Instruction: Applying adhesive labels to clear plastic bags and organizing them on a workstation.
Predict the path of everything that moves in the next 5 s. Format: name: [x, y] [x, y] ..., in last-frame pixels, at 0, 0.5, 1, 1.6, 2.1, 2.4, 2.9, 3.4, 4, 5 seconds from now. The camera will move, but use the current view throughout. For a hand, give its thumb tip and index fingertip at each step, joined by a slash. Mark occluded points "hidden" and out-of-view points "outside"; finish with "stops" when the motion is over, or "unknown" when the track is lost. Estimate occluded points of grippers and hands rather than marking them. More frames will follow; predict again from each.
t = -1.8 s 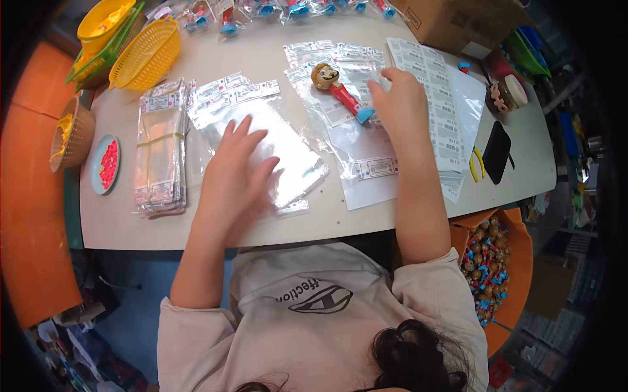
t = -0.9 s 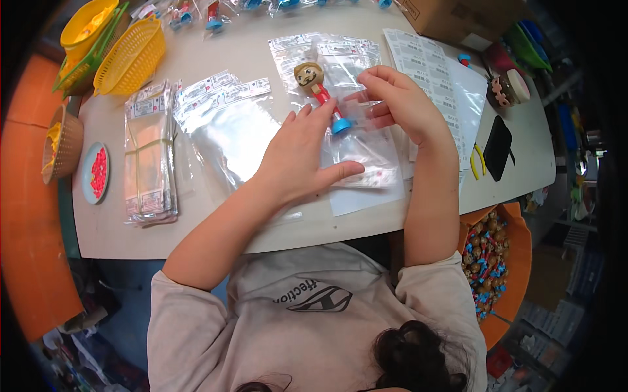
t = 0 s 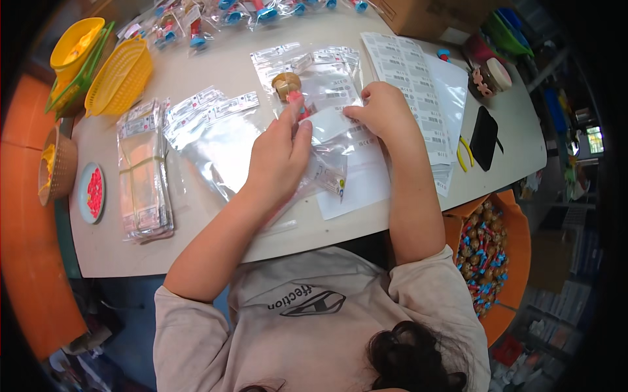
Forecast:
red and blue toy figure: [294, 100] [292, 97] [289, 95] [293, 86] [288, 77] [286, 79] [312, 76] stops
partly used white label sheet: [351, 165] [351, 165] [351, 165] [357, 136] [342, 139] [372, 97] [471, 152] [454, 144] [353, 141] [262, 147]
bunch of labeled clear plastic bags: [326, 147] [322, 155] [300, 162] [319, 131] [310, 122] [311, 123] [360, 122] [348, 95] hidden [320, 74]
left hand: [307, 127]/[300, 103] [323, 131]/[305, 113] [304, 111]/[297, 109] [312, 115]/[307, 101] [306, 104]/[297, 91] [312, 104]/[299, 96] [380, 157]/[346, 106] [385, 144]/[338, 96] [270, 81]/[306, 97] [262, 126]/[276, 108]
right hand: [355, 109]/[364, 96] [322, 115]/[325, 113] [320, 157]/[301, 153] [358, 107]/[370, 102] [339, 111]/[346, 79] [396, 87]/[415, 56] [508, 161]/[508, 136] [494, 142]/[489, 116] [399, 88]/[393, 66] [310, 128]/[302, 96]

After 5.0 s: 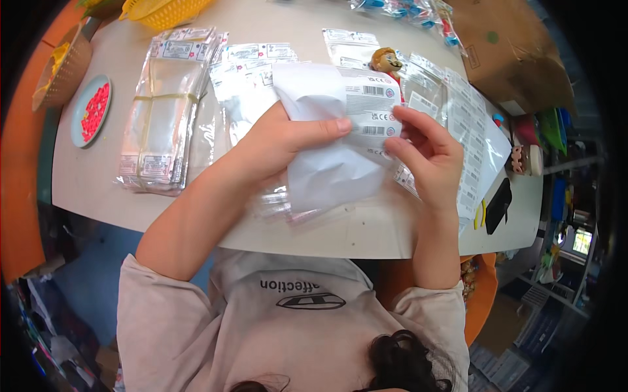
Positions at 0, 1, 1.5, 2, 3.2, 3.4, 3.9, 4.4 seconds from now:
partly used white label sheet: [336, 140] [321, 126] [325, 125] [326, 124] [326, 127] stops
white barcode label: [373, 134] [368, 145] [362, 145] [363, 143] stops
left hand: [356, 123]/[362, 105] [339, 130]/[349, 125] [341, 129]/[350, 123] [340, 126]/[349, 121] [339, 120]/[347, 114] stops
right hand: [385, 142]/[392, 107] [383, 143]/[384, 125] [379, 141]/[384, 128] [383, 137]/[388, 128] [385, 133]/[393, 120] [382, 135]/[389, 122] [385, 137]/[396, 125] [387, 139]/[394, 128]

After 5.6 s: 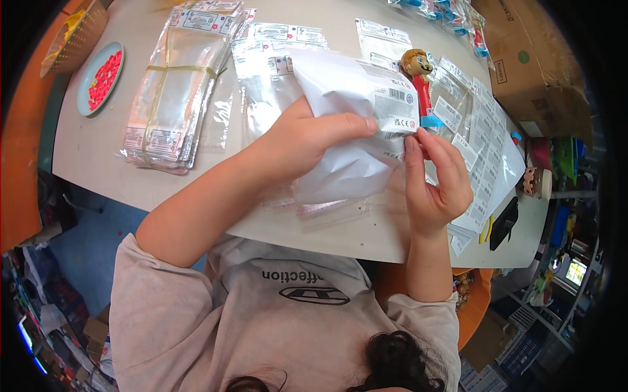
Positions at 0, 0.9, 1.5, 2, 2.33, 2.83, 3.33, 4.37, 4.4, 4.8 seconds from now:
partly used white label sheet: [351, 122] [349, 117] [352, 122] [356, 124] [361, 127] [360, 125] [353, 140] [346, 131] stops
white barcode label: [391, 142] [390, 145] [390, 148] [388, 151] [385, 152] [399, 146] [384, 134] [374, 138] stops
left hand: [369, 123]/[379, 112] [377, 134]/[386, 116] [377, 143]/[383, 127] [375, 154]/[384, 138] [372, 163]/[376, 152] [373, 146]/[387, 123] [365, 118]/[372, 97] [366, 109]/[365, 90] stops
right hand: [410, 140]/[420, 128] [408, 140]/[415, 129] [403, 140]/[409, 128] [400, 140]/[404, 128] [396, 141]/[399, 129] [416, 130]/[416, 110] [403, 139]/[414, 113] [391, 141]/[399, 124] [391, 142]/[398, 125] [391, 142]/[397, 131]

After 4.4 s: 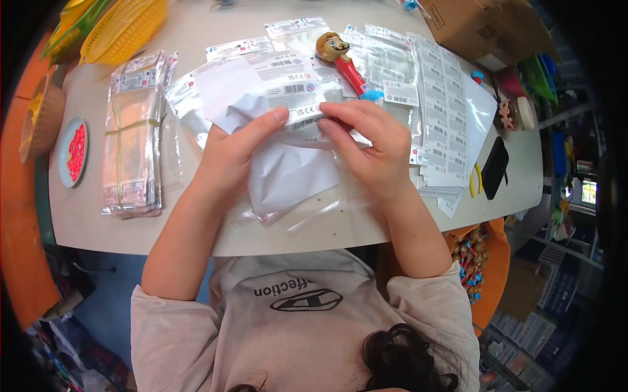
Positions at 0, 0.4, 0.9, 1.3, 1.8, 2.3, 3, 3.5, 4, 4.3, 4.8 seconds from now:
partly used white label sheet: [280, 132] [282, 133] [281, 133] [284, 133] [282, 133] [288, 135] [294, 129] [334, 143] [345, 152] stops
white barcode label: [306, 128] [308, 129] [306, 126] [310, 129] [307, 125] [310, 127] [326, 125] [444, 74] [338, 75] [322, 75] [291, 130]
left hand: [283, 106]/[286, 87] [286, 107]/[288, 87] [284, 104]/[288, 90] [288, 104]/[291, 90] [285, 98]/[285, 84] [289, 102]/[291, 88] [270, 85]/[281, 75] [341, 92]/[340, 87] [282, 192]/[265, 151] [268, 199]/[255, 168] [278, 201]/[238, 136]
right hand: [328, 126]/[326, 107] [329, 125]/[328, 113] [328, 125]/[328, 108] [331, 127]/[331, 114] [331, 121]/[331, 106] [331, 121]/[333, 114] [348, 127]/[352, 124] [449, 94]/[437, 76] [358, 91]/[348, 82] [345, 83]/[335, 81] [297, 122]/[300, 112]

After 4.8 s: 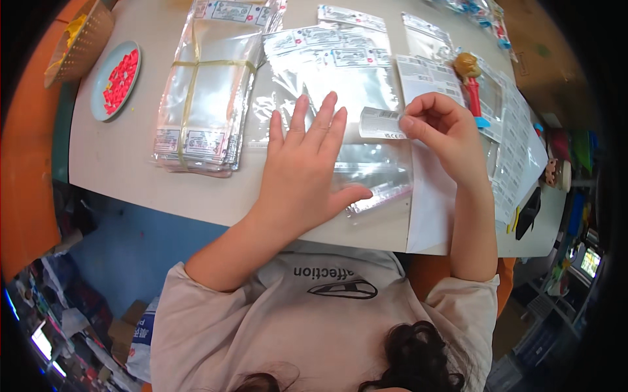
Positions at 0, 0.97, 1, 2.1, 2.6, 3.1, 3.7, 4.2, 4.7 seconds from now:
partly used white label sheet: [432, 162] [432, 162] [432, 162] [432, 162] [432, 162] [418, 151] [428, 150] [428, 158] [432, 154]
white barcode label: [383, 123] [366, 130] [366, 130] [362, 127] [363, 124] stops
left hand: [358, 191]/[339, 114] [354, 200]/[331, 100] [353, 199]/[330, 100] unknown
right hand: [405, 122]/[407, 113] [389, 120]/[389, 117] [387, 120]/[388, 117] [379, 124]/[386, 118] [384, 118]/[392, 87] [355, 169]/[362, 117] [368, 153]/[379, 99] [402, 125]/[416, 95] [370, 134]/[386, 92]

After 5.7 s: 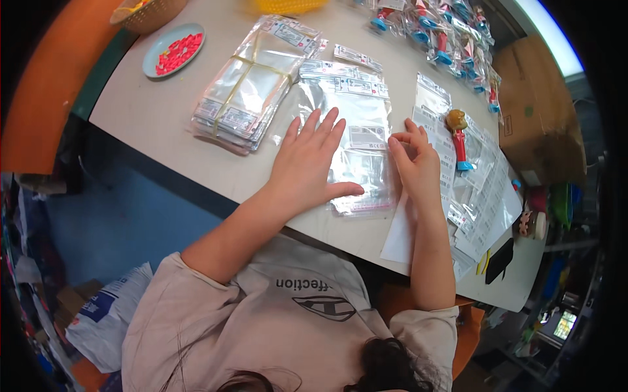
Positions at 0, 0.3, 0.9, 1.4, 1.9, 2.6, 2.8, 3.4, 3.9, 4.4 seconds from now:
partly used white label sheet: [424, 181] [424, 181] [424, 181] [424, 181] [424, 181] [422, 203] [420, 188] [449, 163] [431, 169] [436, 159]
white barcode label: [367, 138] [370, 135] [372, 138] [466, 111] [445, 167] [475, 201] [479, 210] hidden hidden hidden
clear plastic bag with printed header: [363, 144] [366, 142] [363, 145] [456, 107] [436, 163] [463, 196] [471, 204] [396, 201] [420, 81] [420, 81]
left hand: [356, 191]/[339, 121] [362, 190]/[350, 126] [356, 196]/[361, 152] [351, 192]/[353, 154] [342, 186]/[351, 152] [392, 265]/[417, 255] [395, 227]/[404, 217] [407, 192]/[429, 192] [398, 236]/[411, 196] [408, 145]/[411, 125]
right hand: [391, 142]/[393, 137] [392, 137]/[398, 123] [384, 136]/[392, 119] [477, 129]/[479, 119] [458, 165]/[460, 153] [482, 204]/[484, 189] [488, 209]/[489, 195] [435, 176]/[441, 164] [454, 173]/[465, 151] [414, 179]/[430, 154]

